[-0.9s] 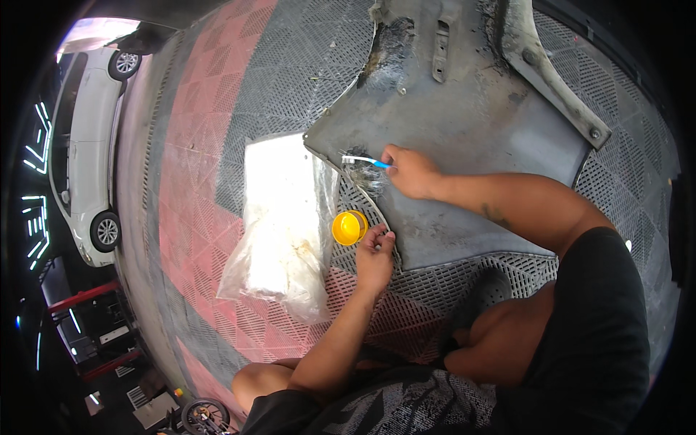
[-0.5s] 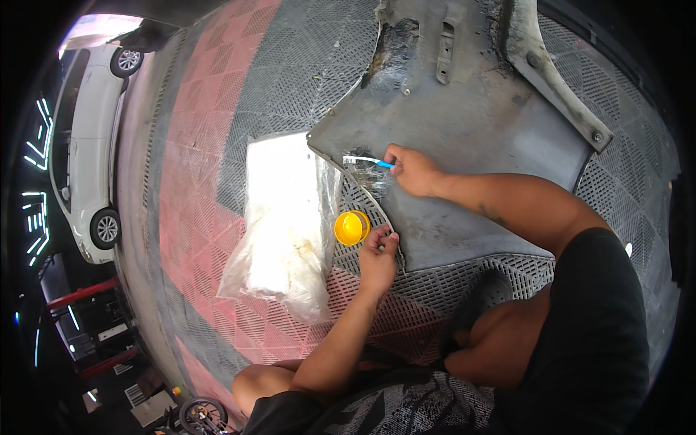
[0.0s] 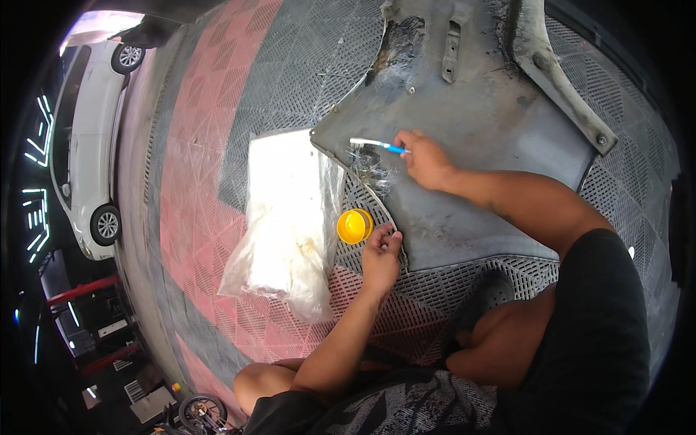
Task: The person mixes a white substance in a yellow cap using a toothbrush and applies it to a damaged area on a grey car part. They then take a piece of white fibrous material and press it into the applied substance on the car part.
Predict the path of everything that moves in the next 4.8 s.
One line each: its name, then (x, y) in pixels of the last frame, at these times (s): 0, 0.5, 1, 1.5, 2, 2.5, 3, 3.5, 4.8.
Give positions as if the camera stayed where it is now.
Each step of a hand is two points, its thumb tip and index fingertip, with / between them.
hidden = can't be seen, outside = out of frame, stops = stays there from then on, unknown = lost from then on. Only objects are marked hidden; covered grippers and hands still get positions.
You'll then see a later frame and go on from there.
blue and white toothbrush: (384, 145) (399, 165) (418, 179) (409, 192) (405, 184) (394, 170) (388, 178) (381, 172) (401, 203)
right hand: (406, 154)/(400, 146) (422, 171)/(415, 164) (444, 182)/(435, 177) (435, 198)/(426, 192) (429, 191)/(421, 183) (421, 181)/(414, 175) (409, 185)/(402, 177) (400, 185)/(395, 175) (419, 216)/(413, 206)

